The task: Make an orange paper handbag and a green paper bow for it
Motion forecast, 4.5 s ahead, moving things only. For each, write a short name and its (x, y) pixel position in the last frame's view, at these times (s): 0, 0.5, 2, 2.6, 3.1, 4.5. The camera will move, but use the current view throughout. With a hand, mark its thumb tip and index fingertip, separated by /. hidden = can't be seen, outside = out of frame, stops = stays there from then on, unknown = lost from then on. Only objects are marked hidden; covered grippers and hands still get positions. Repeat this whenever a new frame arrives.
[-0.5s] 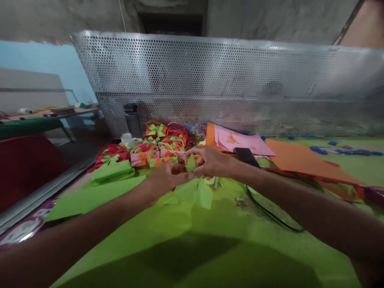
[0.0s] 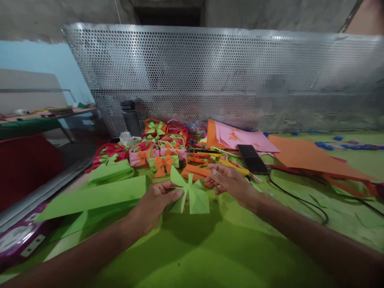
green paper bow: (190, 193) (190, 207) (196, 218) (194, 225) stops
yellow hot glue gun: (228, 163) (228, 163) (225, 164) (228, 144) (210, 172) (193, 174)
left hand: (186, 192)/(186, 193) (183, 196)/(185, 190) (193, 232)/(198, 229) (186, 200)/(191, 200) (211, 181)/(211, 183) (199, 182)/(202, 176)
right hand: (210, 172)/(206, 167) (205, 198)/(202, 180) (231, 169)/(232, 165) (228, 155)/(223, 165) unknown

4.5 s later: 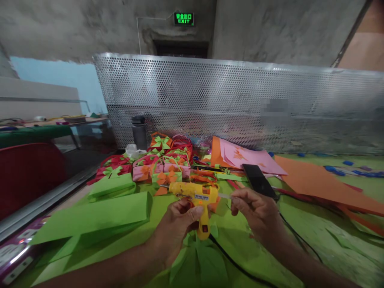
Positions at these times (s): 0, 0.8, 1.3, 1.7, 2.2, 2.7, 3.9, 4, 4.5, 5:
left hand: (205, 206)/(208, 199) (207, 210)/(209, 206) (207, 213)/(210, 208) (207, 213)/(210, 207) (207, 215)/(210, 212) (208, 215)/(211, 210) (208, 216)/(211, 213) stops
right hand: (233, 197)/(232, 207) (233, 201)/(233, 212) (233, 202)/(234, 214) (234, 202)/(235, 214) stops

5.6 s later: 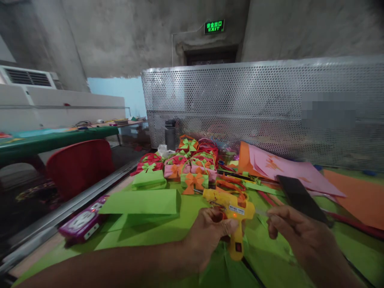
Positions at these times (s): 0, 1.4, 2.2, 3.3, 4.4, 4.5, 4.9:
green paper bow: (224, 266) (224, 266) (224, 266) (224, 266) (230, 254) stops
yellow hot glue gun: (233, 209) (233, 208) (234, 208) (232, 194) (273, 228) (269, 239) (292, 266)
left hand: (241, 223)/(243, 222) (242, 223)/(243, 223) (242, 223)/(243, 221) (243, 208)/(239, 201) outside/(231, 287) outside/(229, 287) outside/(225, 280)
right hand: (271, 215)/(273, 231) (271, 215)/(272, 231) (271, 216)/(271, 231) (285, 212)/(265, 202) (279, 261)/(270, 255) (275, 269)/(264, 257) outside

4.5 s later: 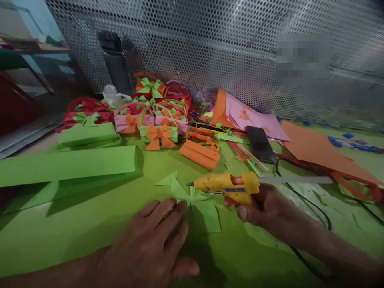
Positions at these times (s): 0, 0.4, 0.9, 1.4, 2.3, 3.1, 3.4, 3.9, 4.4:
yellow hot glue gun: (232, 185) (243, 198) (234, 197) (235, 198) (234, 201) (231, 201) (238, 205) (232, 200) (234, 199)
left hand: (201, 260)/(189, 228) (197, 260)/(186, 222) (198, 259)/(185, 228) (198, 259)/(183, 232) (200, 257)/(185, 229) (197, 255)/(185, 229) stops
right hand: (233, 210)/(224, 198) (247, 222)/(244, 224) (236, 220)/(238, 222) (237, 223)/(230, 213) (234, 223)/(237, 228) (232, 224)/(240, 234) (237, 229)/(249, 241) (234, 224)/(239, 229) (236, 223)/(242, 231)

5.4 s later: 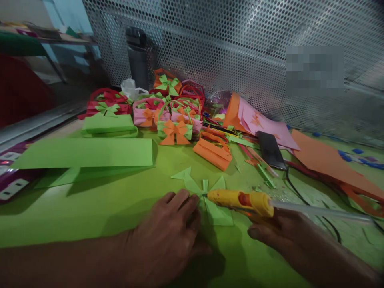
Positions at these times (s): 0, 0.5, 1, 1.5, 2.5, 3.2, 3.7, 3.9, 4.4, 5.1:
green paper bow: (205, 199) (204, 198) (206, 195) (204, 195) (199, 189) (199, 191) (199, 191) (199, 191) (199, 191) (205, 189)
yellow hot glue gun: (245, 202) (268, 190) (250, 175) (256, 179) stops
left hand: (212, 247)/(197, 222) (211, 247)/(198, 220) (209, 241)/(200, 217) (212, 246)/(198, 223) (209, 247)/(199, 226) (211, 244)/(200, 223) (209, 237)/(196, 210) (209, 236)/(196, 211) (207, 228)/(199, 205) (211, 211)/(201, 197)
right hand: (248, 223)/(256, 237) (277, 200)/(268, 172) (277, 184)/(255, 165) (246, 183)/(235, 174) (208, 172)/(208, 167) (218, 184)/(209, 188) (211, 190)/(210, 191) (211, 189)/(211, 192) (210, 190)/(210, 193) (223, 177)/(214, 178)

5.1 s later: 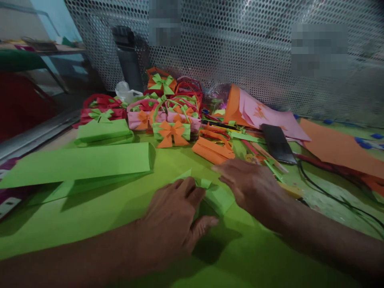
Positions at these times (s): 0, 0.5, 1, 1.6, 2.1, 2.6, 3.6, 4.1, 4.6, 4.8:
left hand: (214, 219)/(204, 202) (211, 214)/(203, 202) (211, 214)/(203, 199) (211, 214)/(204, 198) (200, 204)/(201, 206) (196, 203)/(201, 205) stops
right hand: (226, 179)/(216, 180) (226, 182)/(217, 181) (225, 197)/(223, 189) (222, 187)/(213, 179) (226, 191)/(217, 191) (217, 191)/(216, 191) (214, 193)/(216, 197) (215, 190)/(218, 197) (215, 190)/(221, 200) (215, 190)/(221, 199)

